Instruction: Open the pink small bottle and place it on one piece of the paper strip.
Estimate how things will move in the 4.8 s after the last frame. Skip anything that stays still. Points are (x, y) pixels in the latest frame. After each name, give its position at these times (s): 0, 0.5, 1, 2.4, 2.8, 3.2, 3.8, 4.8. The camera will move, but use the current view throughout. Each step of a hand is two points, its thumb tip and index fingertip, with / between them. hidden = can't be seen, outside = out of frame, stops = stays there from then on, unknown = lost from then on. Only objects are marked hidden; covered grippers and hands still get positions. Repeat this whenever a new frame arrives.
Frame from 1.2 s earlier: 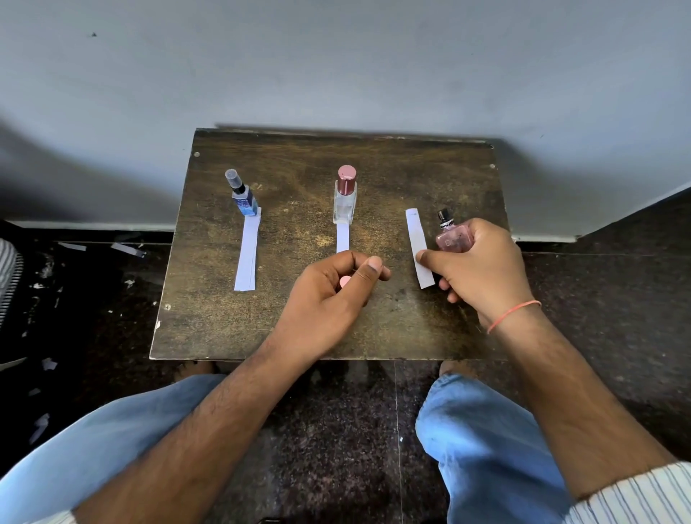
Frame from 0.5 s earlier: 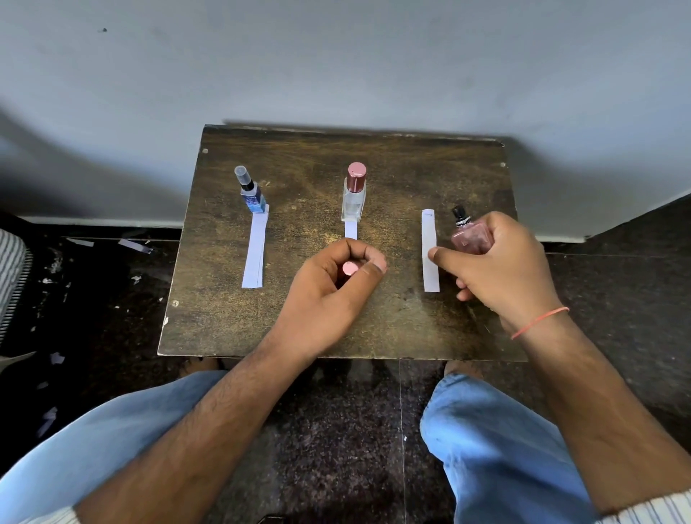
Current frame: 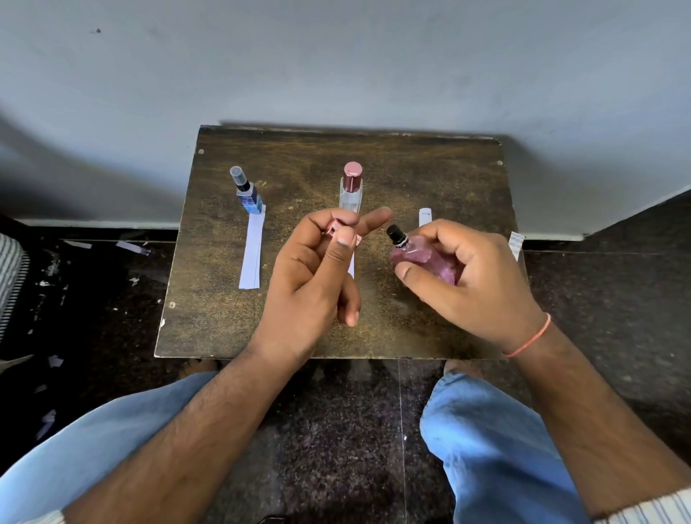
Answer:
pink glass perfume bottle: (424, 258) (410, 269) (421, 263) (436, 202) stops
metallic pink bottle cap: (338, 230) (354, 238) (382, 242) (444, 177) stops
paper strip with dark printed end: (515, 245) (515, 245) (515, 245) (515, 245) (515, 245) (515, 245) (513, 275) (519, 260)
left hand: (348, 234)/(356, 232) (361, 244)/(371, 235) (385, 262)/(381, 212) (426, 313)/(427, 268) (429, 315)/(430, 267) (430, 314)/(433, 267) (411, 314)/(425, 275) (409, 309)/(421, 271)
right hand: (401, 268)/(407, 258) (382, 280)/(389, 270) (393, 274)/(397, 268) (440, 206)/(438, 177) (443, 209)/(438, 180) (444, 211)/(444, 167) (500, 248)/(529, 222) (503, 224)/(513, 206)

